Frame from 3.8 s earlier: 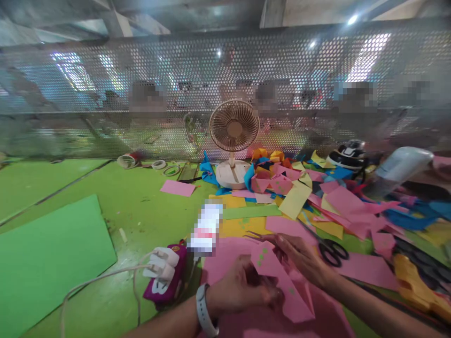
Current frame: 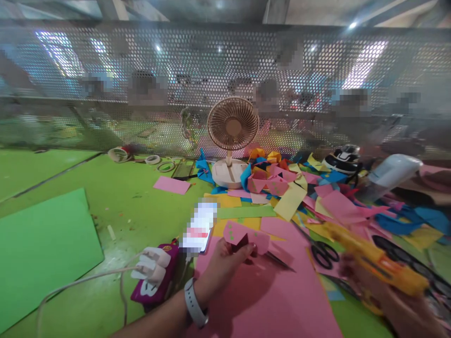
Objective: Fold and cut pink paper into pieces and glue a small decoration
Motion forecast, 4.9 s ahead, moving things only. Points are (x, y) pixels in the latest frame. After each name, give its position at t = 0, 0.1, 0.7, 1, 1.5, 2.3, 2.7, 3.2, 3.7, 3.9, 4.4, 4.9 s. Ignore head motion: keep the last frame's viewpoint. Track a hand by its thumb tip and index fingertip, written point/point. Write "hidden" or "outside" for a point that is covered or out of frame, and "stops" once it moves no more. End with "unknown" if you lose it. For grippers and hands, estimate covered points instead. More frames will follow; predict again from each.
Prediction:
folded pink paper piece with green dots: (247, 240) (245, 238) (244, 235) (244, 235) (244, 236) (244, 236) (244, 237) (245, 237) (241, 233) (236, 226) (233, 225) (256, 254)
yellow hot glue gun: hidden (326, 263) (298, 265) (298, 264) (298, 266) (298, 266) (297, 267) (297, 268) (313, 265) (378, 274) (411, 291) (414, 297)
metal tweezers: (280, 261) (280, 261) (280, 261) (280, 261) (280, 261) (280, 261) (280, 261) (280, 261) (280, 261) (280, 261) (280, 261) (274, 242)
left hand: (256, 246)/(256, 250) (256, 244)/(255, 249) (258, 244)/(258, 249) (257, 245)/(257, 249) (257, 245)/(257, 248) (258, 246)/(258, 249) (258, 245)/(258, 250) (257, 246)/(258, 249) (253, 240)/(254, 238) (247, 234)/(247, 232) (244, 231)/(244, 231) (266, 260)/(266, 266)

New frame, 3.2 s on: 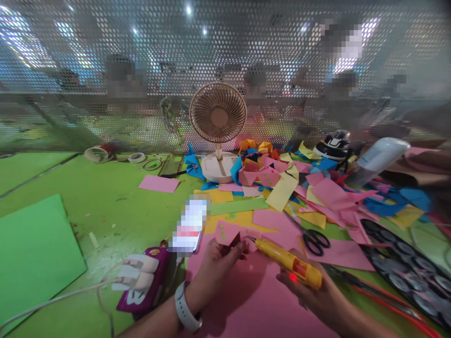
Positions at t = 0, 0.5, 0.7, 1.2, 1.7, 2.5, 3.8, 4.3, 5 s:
folded pink paper piece with green dots: (235, 235) (230, 231) (225, 225) (222, 224) (247, 252) (242, 254) (246, 248) stops
yellow hot glue gun: (288, 263) (302, 256) (364, 257) (393, 271) (398, 277) stops
metal tweezers: (269, 255) (269, 255) (269, 255) (269, 255) (263, 237) (255, 214) (256, 209) stops
left hand: (247, 244)/(249, 246) (243, 238)/(244, 235) (237, 233)/(237, 229) (233, 230)/(233, 229) (257, 257)/(257, 263) (260, 264)/(264, 274) (256, 256)/(257, 261) (255, 256)/(256, 261) (254, 252)/(253, 255)
right hand: (275, 276)/(287, 279) (302, 268)/(304, 258) (367, 273)/(368, 260) (388, 278)/(385, 270) (276, 254)/(274, 255) (253, 211)/(253, 218) (252, 214)/(248, 215) (251, 214)/(248, 216) (254, 209)/(251, 214)

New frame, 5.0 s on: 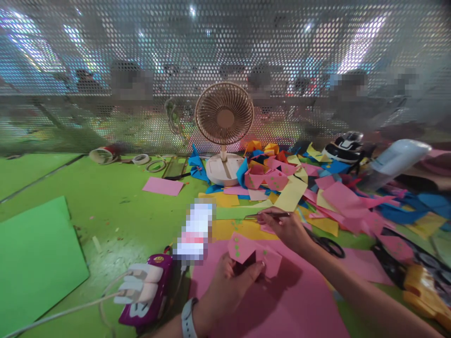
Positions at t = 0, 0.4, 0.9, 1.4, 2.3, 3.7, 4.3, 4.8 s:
folded pink paper piece with green dots: (254, 256) (254, 256) (254, 256) (254, 256) (253, 253) (238, 239) stops
metal tweezers: (268, 215) (268, 216) (265, 220) (264, 220) (265, 219) (289, 205) (297, 234) (297, 235)
left hand: (265, 263)/(264, 265) (266, 263)/(264, 264) (266, 263)/(264, 265) (264, 263)/(263, 265) (265, 262)/(263, 264) (253, 245)/(253, 252) (253, 246)/(255, 252) (256, 248)/(255, 252)
right hand: (263, 215)/(259, 219) (262, 216)/(258, 218) (260, 222)/(256, 219) (259, 222)/(255, 220) (260, 221)/(256, 219) (283, 200)/(278, 203) (292, 231)/(286, 231) (294, 231)/(289, 232)

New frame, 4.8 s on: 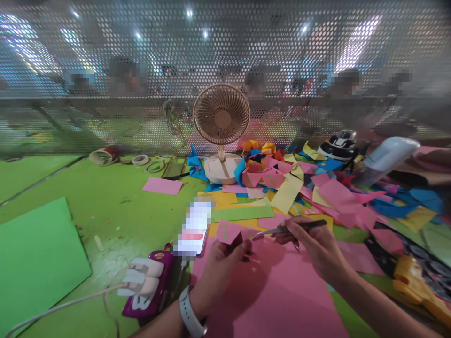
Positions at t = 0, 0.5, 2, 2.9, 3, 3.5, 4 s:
folded pink paper piece with green dots: (236, 235) (237, 235) (240, 244) (249, 262) (249, 263) (248, 257) (253, 258)
metal tweezers: (290, 228) (290, 229) (286, 249) (286, 229) (265, 215) (255, 203) (260, 200)
left hand: (252, 242)/(252, 246) (251, 242)/(253, 246) (262, 255)/(263, 258) (270, 270)/(268, 278) (273, 276)/(271, 280) (265, 266)/(265, 267) (268, 267)/(266, 273)
right hand: (288, 225)/(284, 227) (287, 225)/(283, 229) (266, 251)/(263, 246) (273, 230)/(264, 224) (259, 224)/(253, 218) (254, 217)/(248, 208) (257, 206)/(253, 209)

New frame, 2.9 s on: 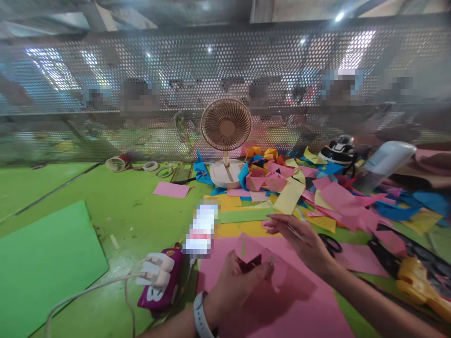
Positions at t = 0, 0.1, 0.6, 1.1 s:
metal tweezers: (288, 226) (268, 215) (259, 204) (263, 201)
left hand: (273, 261)/(271, 269) (275, 266)/(274, 271) (268, 258)/(269, 259) (271, 258)/(269, 265)
right hand: (275, 227)/(267, 222) (263, 223)/(257, 217) (258, 218)/(252, 209) (260, 207)/(257, 209)

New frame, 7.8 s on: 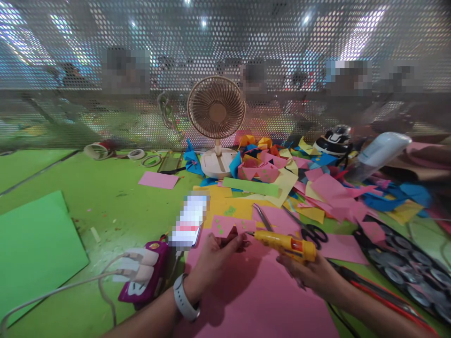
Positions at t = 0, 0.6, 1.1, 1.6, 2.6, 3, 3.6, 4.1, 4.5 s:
folded pink paper piece with green dots: (232, 228) (232, 228) (232, 229) (233, 229) (237, 231) (243, 241) stops
yellow hot glue gun: (287, 245) (286, 245) (286, 246) (319, 251) (393, 261) (404, 269) stops
metal tweezers: (264, 219) (264, 219) (264, 219) (264, 219) (264, 219) (266, 231) (263, 202) (255, 200) (245, 198)
left hand: (247, 237)/(249, 241) (247, 237)/(249, 239) (246, 237)/(249, 237) (245, 237)/(248, 235) (250, 242)/(251, 245) (256, 251)/(258, 252) (257, 251)/(256, 257) (253, 249)/(256, 253) (252, 248)/(255, 249)
right hand: (274, 262)/(286, 265) (274, 262)/(285, 265) (274, 261)/(279, 260) unknown

